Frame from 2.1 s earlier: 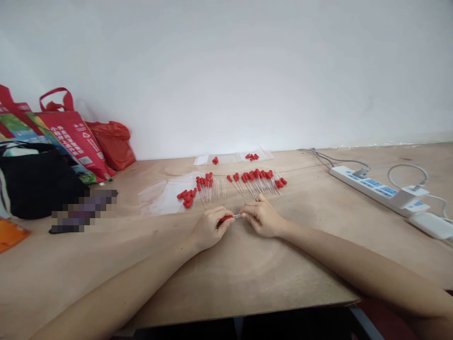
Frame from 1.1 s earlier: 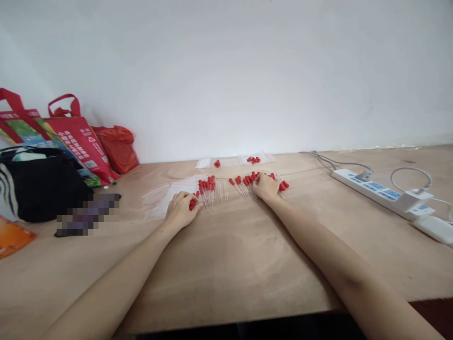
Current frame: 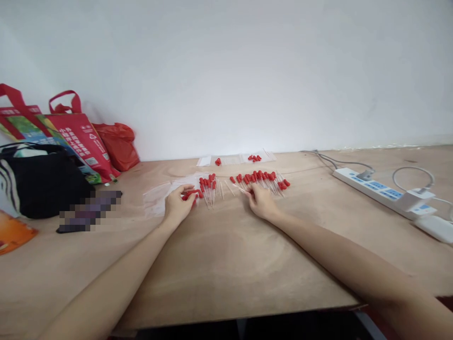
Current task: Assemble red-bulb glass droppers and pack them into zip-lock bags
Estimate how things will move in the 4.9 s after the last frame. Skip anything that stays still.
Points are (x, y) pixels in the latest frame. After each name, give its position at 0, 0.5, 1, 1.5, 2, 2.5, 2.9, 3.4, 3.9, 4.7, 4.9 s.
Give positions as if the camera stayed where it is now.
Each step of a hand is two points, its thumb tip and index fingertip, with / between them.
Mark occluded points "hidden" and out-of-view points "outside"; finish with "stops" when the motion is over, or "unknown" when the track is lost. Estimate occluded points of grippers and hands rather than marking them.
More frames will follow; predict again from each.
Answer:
red rubber bulb: (188, 193) (226, 206) (226, 206) (227, 217) (230, 216) hidden hidden hidden hidden hidden hidden
clear glass dropper tube: (242, 190) (241, 206) (239, 208) (242, 215) (241, 216) hidden hidden hidden hidden hidden hidden
red rubber bulb: hidden hidden hidden hidden hidden hidden hidden (192, 202) (192, 201) (224, 208) (224, 210)
clear glass dropper tube: hidden hidden hidden hidden hidden hidden hidden hidden (255, 194) (239, 208) (238, 212)
left hand: (195, 195)/(196, 188) (225, 209)/(231, 205) (230, 210)/(232, 207) (233, 217)/(235, 218) (234, 217)/(236, 219) (200, 203)/(196, 199) (198, 204)/(195, 201) (196, 205)/(195, 201) (196, 202)/(197, 200) (227, 211)/(230, 209) (227, 211)/(230, 211)
right hand: (247, 193)/(246, 194) (251, 210)/(244, 209) (247, 214)/(241, 212) (251, 214)/(244, 215) (245, 217)/(243, 221) (250, 182)/(250, 181) (236, 182)/(240, 184) (233, 188)/(236, 188) (260, 197)/(256, 193) (248, 212)/(241, 211) (246, 216)/(240, 215)

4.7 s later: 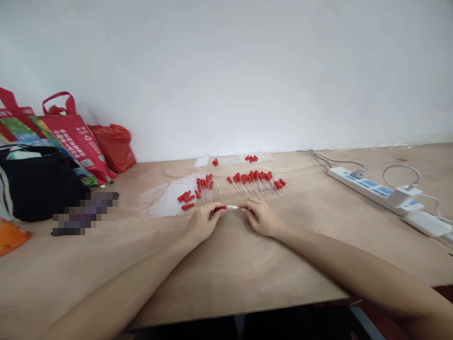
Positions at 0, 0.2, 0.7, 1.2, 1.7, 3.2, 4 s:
red rubber bulb: (222, 208) (221, 210) (224, 218) (226, 213) (225, 213) hidden hidden
red rubber bulb: hidden hidden hidden hidden hidden (194, 196) (210, 201)
left hand: (224, 211)/(227, 208) (224, 211)/(227, 211) (228, 218)/(229, 219) (228, 215)/(231, 215) (226, 212)/(225, 212) (200, 198)/(200, 196) (208, 199)/(214, 198)
right hand: (245, 211)/(238, 210) (243, 215)/(237, 214) (243, 216)/(237, 217) (240, 214)/(239, 217) (242, 211)/(242, 213) (230, 194)/(232, 195) (249, 203)/(242, 202)

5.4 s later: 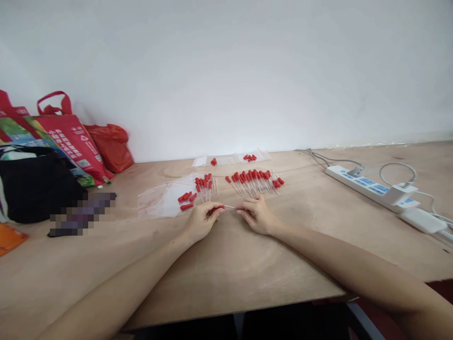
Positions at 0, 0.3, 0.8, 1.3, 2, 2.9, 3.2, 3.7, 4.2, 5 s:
red rubber bulb: (220, 208) (221, 215) (221, 215) (226, 217) hidden hidden hidden hidden hidden hidden
clear glass dropper tube: (232, 208) (234, 212) (233, 212) (233, 217) hidden hidden hidden hidden hidden hidden
red rubber bulb: hidden hidden hidden hidden hidden hidden hidden (191, 197) (188, 190) (220, 206)
clear glass dropper tube: hidden hidden hidden hidden hidden hidden hidden hidden (234, 193) (239, 202)
left hand: (223, 209)/(225, 208) (224, 213)/(226, 216) (226, 216)/(227, 218) (228, 218)/(231, 217) (197, 203)/(193, 196) (201, 202)/(205, 197) (194, 202)/(195, 197) (195, 199)/(196, 200) (187, 194)/(191, 191) (221, 207)/(223, 207)
right hand: (239, 212)/(235, 212) (244, 211)/(235, 212) (244, 212)/(237, 215) (235, 214)/(236, 226) (255, 178)/(255, 177) (223, 186)/(226, 186) (220, 187)/(220, 187) (230, 190)/(232, 185) (245, 196)/(240, 194) (246, 202)/(248, 204)

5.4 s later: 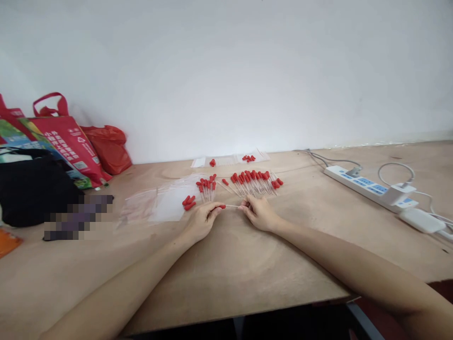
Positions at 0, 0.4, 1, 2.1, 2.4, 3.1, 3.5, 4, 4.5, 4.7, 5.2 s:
red rubber bulb: (221, 207) (221, 211) (222, 218) hidden hidden hidden hidden hidden hidden hidden hidden
clear glass dropper tube: (235, 207) (233, 211) (236, 216) hidden hidden hidden hidden hidden hidden hidden hidden
red rubber bulb: hidden hidden hidden hidden hidden hidden (187, 201) (188, 200) (220, 210) stops
clear glass dropper tube: hidden hidden hidden hidden hidden hidden hidden (233, 197) (242, 203) (239, 207) (234, 213)
left hand: (220, 208)/(225, 207) (223, 212)/(226, 214) (226, 219)/(229, 221) (218, 198)/(218, 191) (215, 198)/(210, 188) (195, 198)/(194, 196) (191, 204)/(189, 201) (192, 202)/(190, 201) (218, 212)/(224, 209) (225, 215)/(228, 215) (224, 214)/(228, 215)
right hand: (241, 207)/(243, 209) (238, 214)/(241, 216) (241, 215)/(243, 220) (259, 177)/(256, 175) (255, 181)/(254, 180) (230, 187)/(233, 187) (241, 194)/(240, 196) (238, 199)/(243, 200) (251, 206)/(243, 204) (248, 210)/(241, 211) (244, 217)/(237, 216)

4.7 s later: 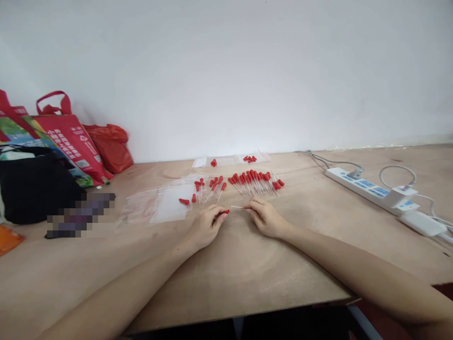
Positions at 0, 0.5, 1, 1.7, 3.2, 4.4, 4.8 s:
red rubber bulb: (224, 212) (223, 213) (224, 222) (229, 207) hidden hidden hidden
clear glass dropper tube: (240, 208) (235, 213) (236, 220) (242, 209) hidden hidden hidden
red rubber bulb: (184, 201) (184, 201) (184, 201) (184, 201) (184, 201) (183, 191) (226, 210)
clear glass dropper tube: hidden hidden hidden hidden hidden (250, 198) (241, 204)
left hand: (226, 215)/(230, 215) (225, 215)/(229, 215) (229, 223)/(231, 225) (222, 214)/(222, 205) (223, 207)/(222, 202) (190, 192)/(187, 194) (228, 213)/(228, 212)
right hand: (249, 210)/(242, 211) (245, 218)/(238, 217) (245, 221)/(241, 224) (246, 209)/(240, 212) (228, 189)/(231, 193) (256, 201)/(252, 201) (250, 210)/(248, 211)

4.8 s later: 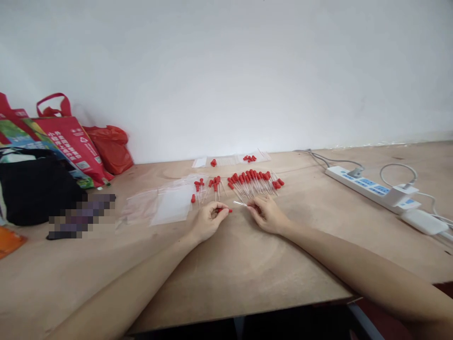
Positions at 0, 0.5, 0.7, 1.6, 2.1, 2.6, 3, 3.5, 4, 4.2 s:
red rubber bulb: (226, 210) (225, 208) (226, 207) (223, 219) (226, 211) hidden hidden hidden hidden hidden
clear glass dropper tube: (241, 204) (238, 208) (238, 208) (238, 217) (237, 214) hidden hidden hidden hidden hidden
red rubber bulb: (193, 198) (193, 198) (193, 198) (193, 198) (193, 198) (194, 198) (192, 198) (191, 195) (217, 204) (224, 208)
left hand: (228, 212)/(228, 212) (228, 208)/(228, 208) (229, 208)/(230, 209) (231, 219)/(232, 220) (229, 213)/(233, 211) (199, 199)/(198, 194) (196, 196)/(198, 196) (193, 197)/(195, 192) (221, 206)/(222, 203) (228, 211)/(229, 207)
right hand: (250, 210)/(248, 210) (248, 213)/(245, 214) (247, 214)/(245, 216) (246, 218)/(244, 222) (241, 216)/(243, 223) (239, 184)/(239, 183) (227, 188)/(228, 189) (224, 187)/(225, 189) (252, 208)/(245, 204) (252, 213)/(244, 211)

